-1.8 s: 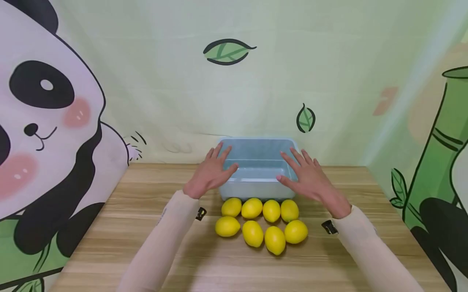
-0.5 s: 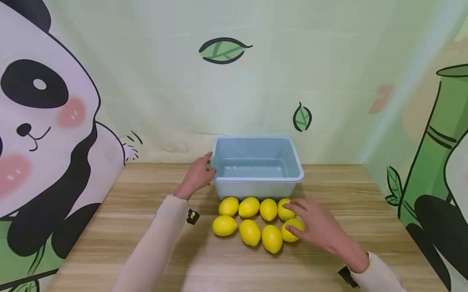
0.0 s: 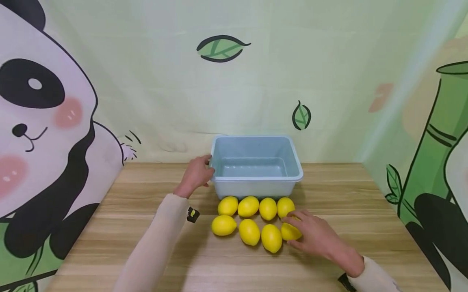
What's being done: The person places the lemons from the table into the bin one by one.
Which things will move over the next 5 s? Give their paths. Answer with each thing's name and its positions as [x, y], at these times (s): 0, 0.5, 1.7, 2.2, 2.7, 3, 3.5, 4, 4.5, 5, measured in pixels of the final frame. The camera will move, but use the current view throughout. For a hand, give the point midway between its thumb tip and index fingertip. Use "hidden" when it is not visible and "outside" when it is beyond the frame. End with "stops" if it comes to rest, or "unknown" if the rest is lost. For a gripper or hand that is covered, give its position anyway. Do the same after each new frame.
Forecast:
yellow lemon: [292, 230] [291, 231] [295, 238] [298, 222] [291, 203] [286, 192] [282, 172] [277, 158] [273, 149] [270, 145]
right hand: [279, 225] [279, 227] [281, 235] [284, 220] [276, 201] [271, 191] [267, 172] [263, 160] [261, 154] [260, 151]

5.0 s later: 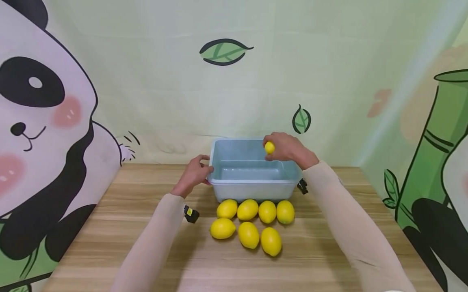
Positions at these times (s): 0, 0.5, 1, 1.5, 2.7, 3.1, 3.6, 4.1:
yellow lemon: [271, 148] [270, 147] [268, 149] [271, 155] [270, 169] stops
right hand: [261, 153] [260, 154] [260, 155] [261, 156] [259, 157] [262, 169] [263, 191] [262, 216]

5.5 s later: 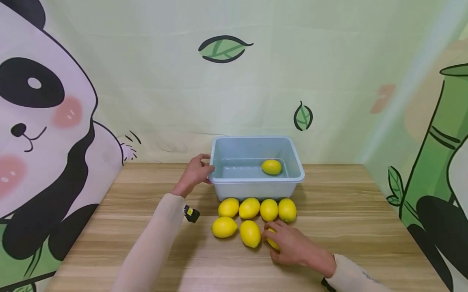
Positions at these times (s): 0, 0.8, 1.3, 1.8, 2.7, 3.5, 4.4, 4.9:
yellow lemon: [273, 240] [277, 226] [280, 201] [280, 175] [273, 149] [262, 142] [255, 149] [238, 174]
right hand: [262, 237] [265, 222] [265, 198] [265, 174] [259, 150] [254, 146] [251, 154] [250, 155]

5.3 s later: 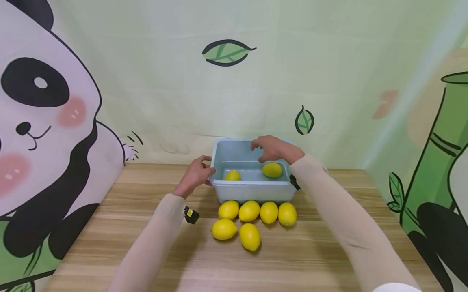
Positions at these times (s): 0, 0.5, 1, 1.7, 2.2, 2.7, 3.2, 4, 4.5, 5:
yellow lemon: [287, 214] [287, 214] [287, 214] [287, 214] [287, 214] [287, 214] [288, 216] [287, 230] [287, 223] [288, 208]
right hand: [251, 155] [254, 156] [261, 163] [271, 185] [274, 204] [276, 208] [276, 212] [275, 227] [274, 220] [274, 206]

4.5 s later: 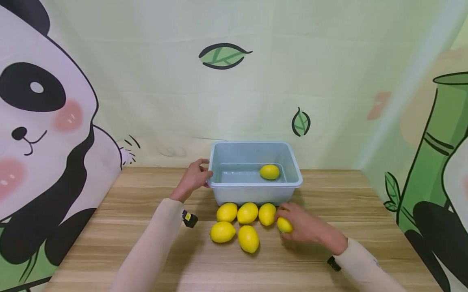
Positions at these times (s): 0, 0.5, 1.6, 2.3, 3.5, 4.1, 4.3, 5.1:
yellow lemon: [285, 225] [286, 210] [277, 168] [266, 152] [252, 155] [252, 182] [252, 182] hidden
right hand: [272, 222] [272, 207] [263, 170] [254, 155] [244, 161] [243, 159] [243, 158] [249, 165]

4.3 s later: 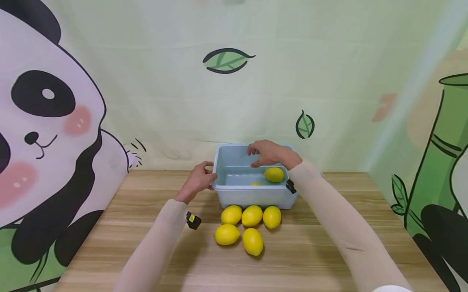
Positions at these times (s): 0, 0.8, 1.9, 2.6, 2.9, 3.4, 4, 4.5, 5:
yellow lemon: [271, 217] [271, 217] [271, 217] [271, 217] [272, 219] [273, 227] [275, 236] [279, 226] [281, 204]
right hand: [246, 160] [253, 168] [261, 204] [262, 214] [262, 217] [262, 221] [265, 233] [266, 223] [266, 202]

